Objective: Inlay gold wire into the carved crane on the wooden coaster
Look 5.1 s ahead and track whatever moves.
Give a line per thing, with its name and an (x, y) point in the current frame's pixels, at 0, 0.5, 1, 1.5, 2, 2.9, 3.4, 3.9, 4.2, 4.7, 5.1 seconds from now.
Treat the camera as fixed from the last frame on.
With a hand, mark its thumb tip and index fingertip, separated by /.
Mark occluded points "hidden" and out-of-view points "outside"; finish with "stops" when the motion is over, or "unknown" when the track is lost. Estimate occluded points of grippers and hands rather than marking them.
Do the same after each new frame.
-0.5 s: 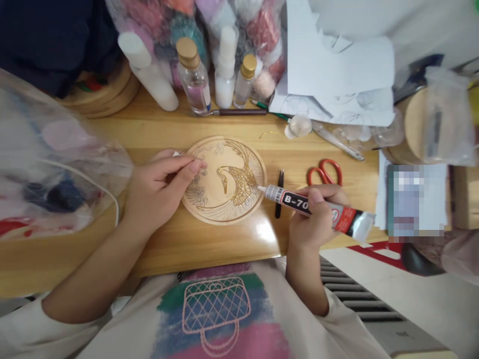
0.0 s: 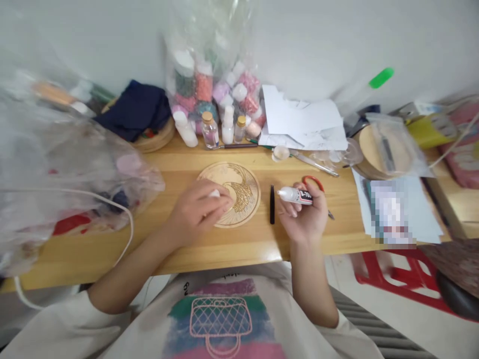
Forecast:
B-7000 glue tube: (298, 196) (314, 243) (318, 257) (319, 260) (318, 257) (268, 196) (210, 154) stops
small white glue cap: (215, 193) (256, 272) (259, 303) (258, 302) (256, 293) hidden hidden (170, 158) stops
black tweezers: (272, 204) (272, 204) (272, 204) (272, 204) (272, 204) (272, 204) (272, 204) (274, 201) (311, 207) (272, 191) (275, 195)
left hand: (226, 204)/(231, 208) (272, 295)/(276, 292) (274, 324)/(282, 313) (276, 326)/(268, 310) (275, 312)/(265, 299) (244, 205)/(239, 212) (196, 163)/(196, 166) (245, 192)/(244, 200) (238, 187)/(237, 196) (233, 189)/(235, 197) (236, 193)/(238, 194)
right hand: (307, 182)/(298, 192) (338, 223)/(318, 237) (348, 241)/(327, 253) (347, 244)/(328, 256) (348, 243)/(325, 255) (270, 200)/(266, 187) (280, 176)/(276, 176) (270, 202)/(264, 190) (310, 195)/(301, 192) (267, 185)/(261, 185) (267, 189)/(263, 182)

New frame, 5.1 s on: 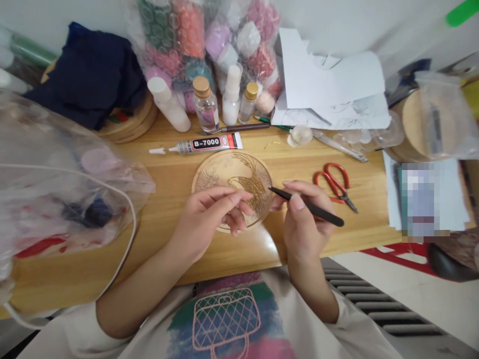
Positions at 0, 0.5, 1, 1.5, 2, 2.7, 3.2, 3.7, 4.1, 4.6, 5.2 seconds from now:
black tweezers: (307, 205) (291, 220) (290, 219) (291, 221) (296, 208) (293, 211) (293, 212) (290, 214) stops
small piece of gold wire: hidden (246, 191) (247, 189) (253, 195) (264, 194) stops
left hand: (249, 199)/(251, 200) (254, 215)/(258, 193) (254, 217)/(261, 189) (256, 218)/(261, 192) (239, 194)/(244, 182) (243, 198)/(250, 190) stops
right hand: (292, 194)/(287, 186) (262, 215)/(267, 197) (261, 210)/(263, 199) (262, 212)/(263, 203) (277, 204)/(273, 201) (274, 206)/(269, 202) (273, 207)/(268, 203) stops

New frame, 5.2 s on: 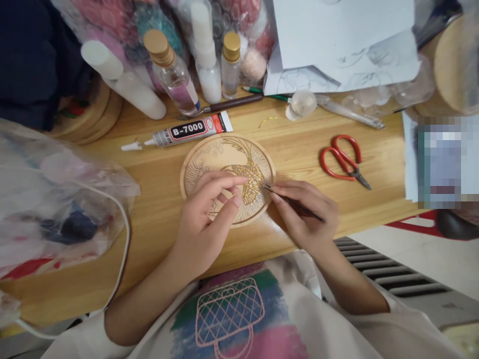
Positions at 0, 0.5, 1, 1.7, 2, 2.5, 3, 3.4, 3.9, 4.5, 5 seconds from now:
round wooden coaster with carved crane: (228, 181) (228, 181) (228, 181) (244, 201) (251, 211) (262, 220) (259, 217) stops
black tweezers: (295, 203) (295, 203) (313, 192) (326, 199) (325, 203) (322, 198) (314, 204) (307, 214) (300, 213) stops
left hand: (239, 193)/(249, 182) (240, 193)/(250, 184) (206, 172)/(214, 158) (204, 184)/(203, 175) (212, 218)/(206, 193) (244, 211)/(244, 188) (262, 226)/(263, 192) (264, 226)/(263, 191) (266, 224)/(262, 191) stops
right hand: (273, 198)/(270, 193) (273, 197)/(269, 191) (290, 183)/(293, 176) (304, 189)/(304, 185) (303, 193)/(302, 190) (296, 189)/(298, 184) (289, 196)/(296, 185) (283, 205)/(286, 198) (278, 204)/(278, 197) stops

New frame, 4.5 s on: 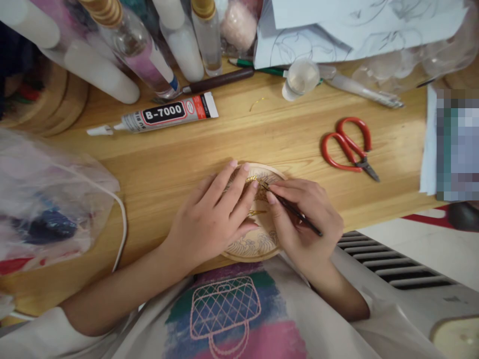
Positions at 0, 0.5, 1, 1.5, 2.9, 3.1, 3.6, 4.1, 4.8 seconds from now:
black tweezers: (293, 209) (294, 209) (291, 210) (305, 198) (298, 202) (297, 202) (296, 207) (310, 201) (309, 197)
right hand: (270, 201)/(268, 194) (271, 200)/(268, 193) (270, 200)/(267, 194) (278, 193)/(274, 188) (271, 194)/(270, 194) (273, 195)/(271, 194) (272, 197)/(269, 195) (283, 190)/(284, 186) (285, 187)/(285, 183)

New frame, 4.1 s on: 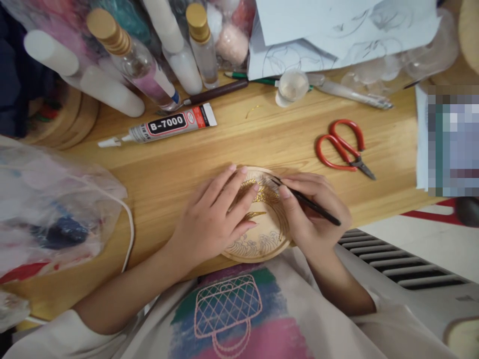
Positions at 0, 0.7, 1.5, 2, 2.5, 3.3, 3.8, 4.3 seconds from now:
black tweezers: (305, 200) (305, 197) (294, 203) (296, 203) (309, 195) stops
right hand: (280, 191)/(280, 187) (282, 188)/(281, 184) (273, 196)/(269, 194) (273, 195)/(269, 193) (284, 187)/(286, 181) stops

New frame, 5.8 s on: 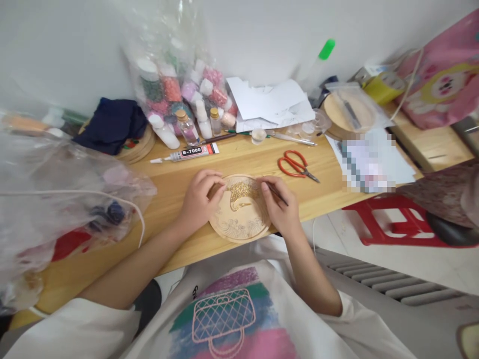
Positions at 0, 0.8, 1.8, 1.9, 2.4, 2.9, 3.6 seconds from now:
round wooden coaster with carved crane: (239, 208) (229, 201) (236, 195) stops
black tweezers: (275, 191) (265, 253) (269, 242) stops
left hand: (222, 184)/(223, 186) (218, 179)/(217, 186) (241, 219)/(245, 213) (243, 222)/(246, 214) (245, 229)/(247, 216) (237, 211)/(246, 197) (232, 192)/(226, 198)
right hand: (263, 184)/(258, 182) (254, 242)/(246, 233) (262, 233)/(260, 219) stops

